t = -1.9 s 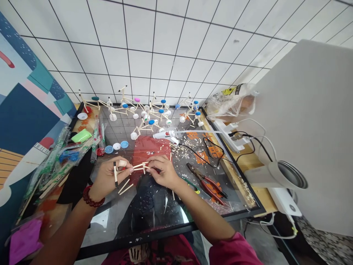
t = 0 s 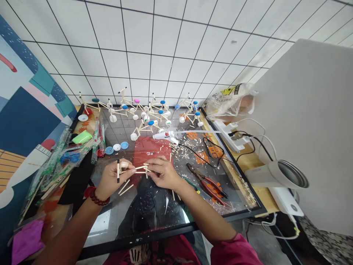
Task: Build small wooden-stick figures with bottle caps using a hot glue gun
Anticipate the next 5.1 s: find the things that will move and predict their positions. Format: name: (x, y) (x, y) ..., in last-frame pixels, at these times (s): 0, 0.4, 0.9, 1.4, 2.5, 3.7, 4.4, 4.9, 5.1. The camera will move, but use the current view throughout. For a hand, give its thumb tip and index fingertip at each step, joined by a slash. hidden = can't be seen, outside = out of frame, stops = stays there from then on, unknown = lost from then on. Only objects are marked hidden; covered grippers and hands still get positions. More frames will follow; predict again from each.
wooden-stick bicycle figure with red bottle caps: (136, 170) (136, 171) (136, 170) (135, 170) (139, 169) (138, 157) (139, 160) (140, 164) (141, 164)
left hand: (135, 170)/(133, 172) (135, 170)/(134, 172) (134, 169)/(135, 171) (130, 179)/(132, 155) (130, 177)/(135, 163) (131, 166)/(129, 152) (129, 170)/(129, 154) (132, 172)/(134, 156) (133, 172)/(134, 156)
right hand: (149, 172)/(144, 172) (147, 173)/(145, 164) (146, 172)/(146, 167) (147, 171)/(147, 167) (149, 170)/(148, 166) (153, 163)/(153, 165) (154, 165)/(148, 162) (151, 165)/(148, 164) (150, 166)/(152, 161)

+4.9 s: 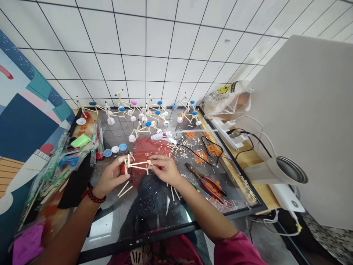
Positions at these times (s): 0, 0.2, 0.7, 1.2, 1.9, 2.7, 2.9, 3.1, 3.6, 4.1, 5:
left hand: (131, 174)/(132, 158) (131, 174)/(132, 157) (130, 171)/(130, 157) (134, 169)/(133, 155) (134, 165)/(134, 166) (133, 168)/(134, 168) (133, 168)/(134, 167) (133, 169)/(135, 168) (133, 170)/(134, 169) (132, 171)/(133, 171) (134, 172)/(137, 170)

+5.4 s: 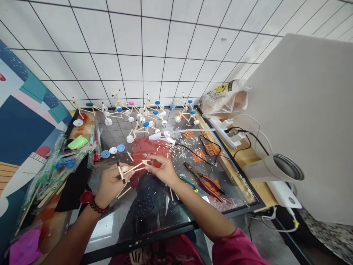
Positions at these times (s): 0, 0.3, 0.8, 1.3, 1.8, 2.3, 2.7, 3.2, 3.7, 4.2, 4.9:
left hand: (132, 171)/(135, 172) (131, 170)/(133, 169) (130, 171)/(131, 165) (131, 172)/(132, 167) (127, 176)/(124, 151) (126, 174)/(126, 154) (128, 176)/(128, 157) (129, 176)/(128, 160) stops
right hand: (145, 167)/(145, 158) (145, 168)/(144, 160) (144, 173)/(144, 165) (143, 174)/(143, 166) (144, 171)/(145, 164) (146, 168)/(147, 163) (146, 167)/(148, 163) (148, 166)/(149, 162) (150, 165)/(150, 167) (149, 166)/(148, 168) (149, 168)/(148, 161)

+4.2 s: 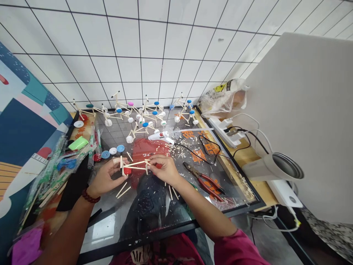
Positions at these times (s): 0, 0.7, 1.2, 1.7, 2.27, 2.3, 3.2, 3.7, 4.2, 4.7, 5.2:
white hot glue gun: (161, 136) (161, 136) (161, 136) (161, 136) (161, 136) (161, 136) (161, 136) (161, 136) (161, 136) (160, 136) (166, 150)
left hand: (127, 175)/(127, 162) (128, 175)/(128, 162) (128, 176)/(128, 158) (129, 176)/(128, 160) (126, 169)/(124, 154) (126, 169)/(124, 154) (121, 173)/(121, 153) (122, 172)/(121, 154) (124, 175)/(120, 151) (125, 176)/(119, 150) (127, 180)/(122, 152)
right hand: (148, 166)/(148, 167) (148, 168)/(147, 161) (145, 169)/(145, 162) (144, 170)/(145, 163) (140, 177)/(142, 162) (140, 177)/(142, 163) (153, 158)/(151, 159) (140, 157)/(139, 158) (164, 147)/(171, 144) (154, 139)/(159, 138) (164, 153)/(166, 155)

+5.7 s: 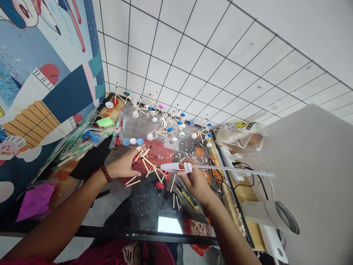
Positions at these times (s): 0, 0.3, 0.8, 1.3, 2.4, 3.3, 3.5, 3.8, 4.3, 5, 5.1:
white hot glue gun: (177, 168) (176, 166) (174, 166) (177, 169) (176, 169) (176, 169) (175, 168) (173, 167) (175, 171) (188, 151) (187, 148)
right hand: (178, 171)/(181, 164) (176, 170)/(179, 163) (175, 170)/(178, 163) (178, 173)/(180, 167) (178, 173)/(179, 169) (177, 173)/(180, 168) (176, 173)/(178, 167) (175, 170)/(176, 166) (177, 175)/(180, 170) (187, 156)/(187, 153) (185, 152)/(185, 150)

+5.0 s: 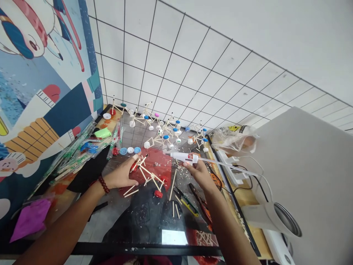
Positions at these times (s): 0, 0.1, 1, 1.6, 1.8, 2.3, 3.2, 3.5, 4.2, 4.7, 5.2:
white hot glue gun: (184, 158) (184, 154) (172, 157) (172, 153) stops
left hand: (138, 182)/(141, 153) (139, 181)/(140, 151) (140, 177)/(140, 149) (140, 176)/(142, 154) (141, 176)/(142, 153) (144, 173)/(145, 157) (141, 162)/(145, 161) (140, 162)/(144, 161) (143, 166)/(143, 157) (140, 163)/(144, 160) (139, 163)/(144, 160)
right hand: (183, 162)/(184, 159) (181, 159)/(182, 157) (173, 164)/(171, 159) (175, 165)/(177, 157) (183, 170)/(184, 168) (156, 185)/(160, 183) (156, 181)/(157, 183) (157, 180)/(157, 170) (154, 185)/(159, 167) (154, 180)/(154, 174) (155, 181)/(158, 176)

